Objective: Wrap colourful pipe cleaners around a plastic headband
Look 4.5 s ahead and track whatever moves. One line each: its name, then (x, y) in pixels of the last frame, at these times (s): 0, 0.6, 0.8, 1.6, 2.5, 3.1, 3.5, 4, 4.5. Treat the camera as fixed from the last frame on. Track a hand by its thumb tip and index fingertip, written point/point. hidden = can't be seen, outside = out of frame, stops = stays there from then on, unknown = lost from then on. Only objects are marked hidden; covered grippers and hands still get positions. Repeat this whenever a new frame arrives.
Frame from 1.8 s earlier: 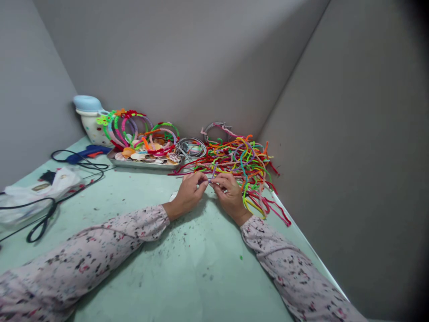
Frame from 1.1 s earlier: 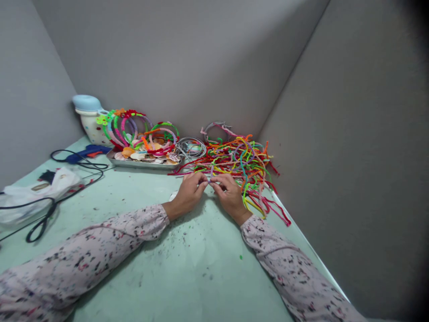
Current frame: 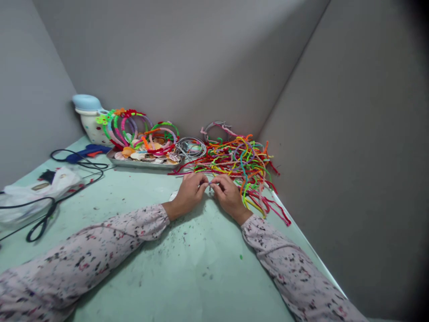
purple pipe cleaner: (210, 183) (210, 183) (211, 183) (211, 185) (210, 185) (208, 189) (208, 193) (209, 186) (210, 186)

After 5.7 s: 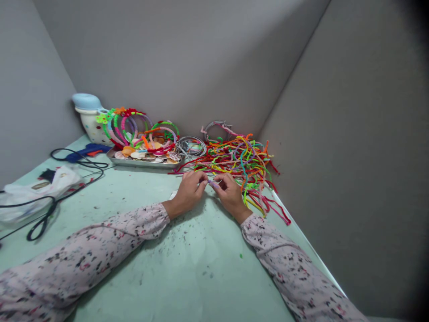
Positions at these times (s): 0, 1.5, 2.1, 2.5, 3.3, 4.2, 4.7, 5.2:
purple pipe cleaner: (210, 183) (208, 182) (209, 182) (209, 183) (209, 178) (202, 172) stops
right hand: (213, 182)/(214, 181) (213, 183)/(212, 183) (214, 183)/(213, 185) (213, 184)/(212, 184) (213, 184)/(210, 183) (234, 200)/(231, 209) (250, 220)/(256, 222) (232, 191)/(228, 190)

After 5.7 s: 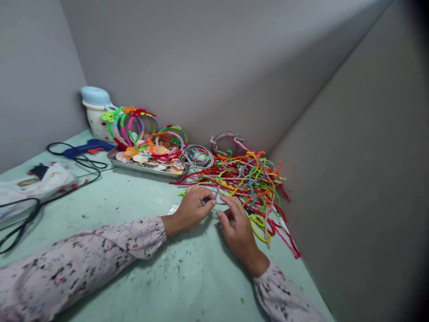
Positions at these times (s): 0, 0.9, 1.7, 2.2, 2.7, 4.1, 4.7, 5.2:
purple pipe cleaner: (217, 194) (219, 201) (218, 202) (219, 203) (223, 202) (219, 208) stops
right hand: (222, 213)/(220, 199) (223, 211)/(219, 209) (222, 212)/(220, 212) (223, 212)/(219, 211) (227, 210)/(225, 206) (225, 211)/(222, 208) stops

